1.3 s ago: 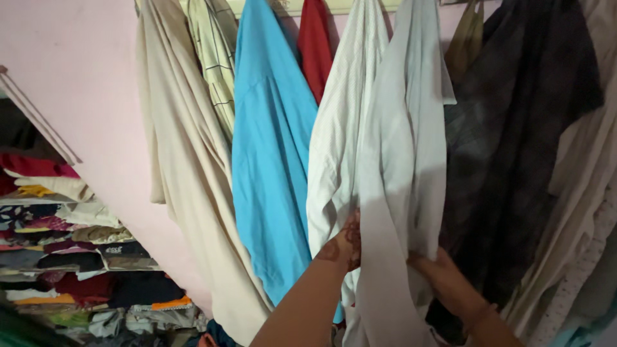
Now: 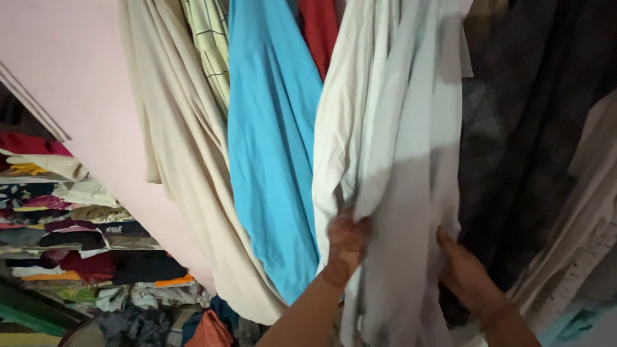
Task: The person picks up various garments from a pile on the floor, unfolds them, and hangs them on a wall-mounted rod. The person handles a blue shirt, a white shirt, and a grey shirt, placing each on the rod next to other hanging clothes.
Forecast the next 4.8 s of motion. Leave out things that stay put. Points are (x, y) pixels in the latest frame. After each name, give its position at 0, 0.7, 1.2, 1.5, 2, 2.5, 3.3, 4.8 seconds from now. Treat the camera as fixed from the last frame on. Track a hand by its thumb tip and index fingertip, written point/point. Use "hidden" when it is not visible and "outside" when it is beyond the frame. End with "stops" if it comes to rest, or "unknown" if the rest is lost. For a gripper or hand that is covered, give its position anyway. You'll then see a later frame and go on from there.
light grey shirt: (407, 169) (399, 171) (401, 173) (408, 172) (401, 166) (391, 162) (384, 187) hidden
left hand: (344, 217)/(352, 213) (363, 238)/(373, 227) (333, 225)/(329, 202) (393, 195)/(383, 150) (388, 183)/(389, 140) (366, 236)/(361, 196) (286, 290)/(287, 255) outside
right hand: (443, 233)/(426, 235) (420, 235)/(410, 236) (433, 227)/(458, 213) (420, 199)/(461, 167) (395, 174)/(397, 139) (382, 224)/(388, 187) (331, 310)/(341, 292) outside

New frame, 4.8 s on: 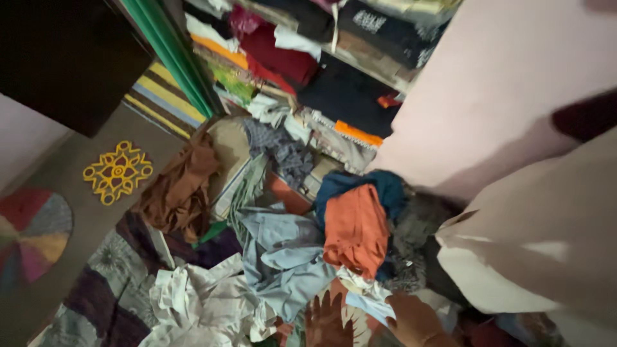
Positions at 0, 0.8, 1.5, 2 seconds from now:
left hand: (351, 323)/(337, 291) (350, 302)/(342, 279) stops
right hand: (389, 320)/(388, 301) (375, 294)/(377, 283) (387, 280)/(387, 279) (370, 268)/(370, 265)

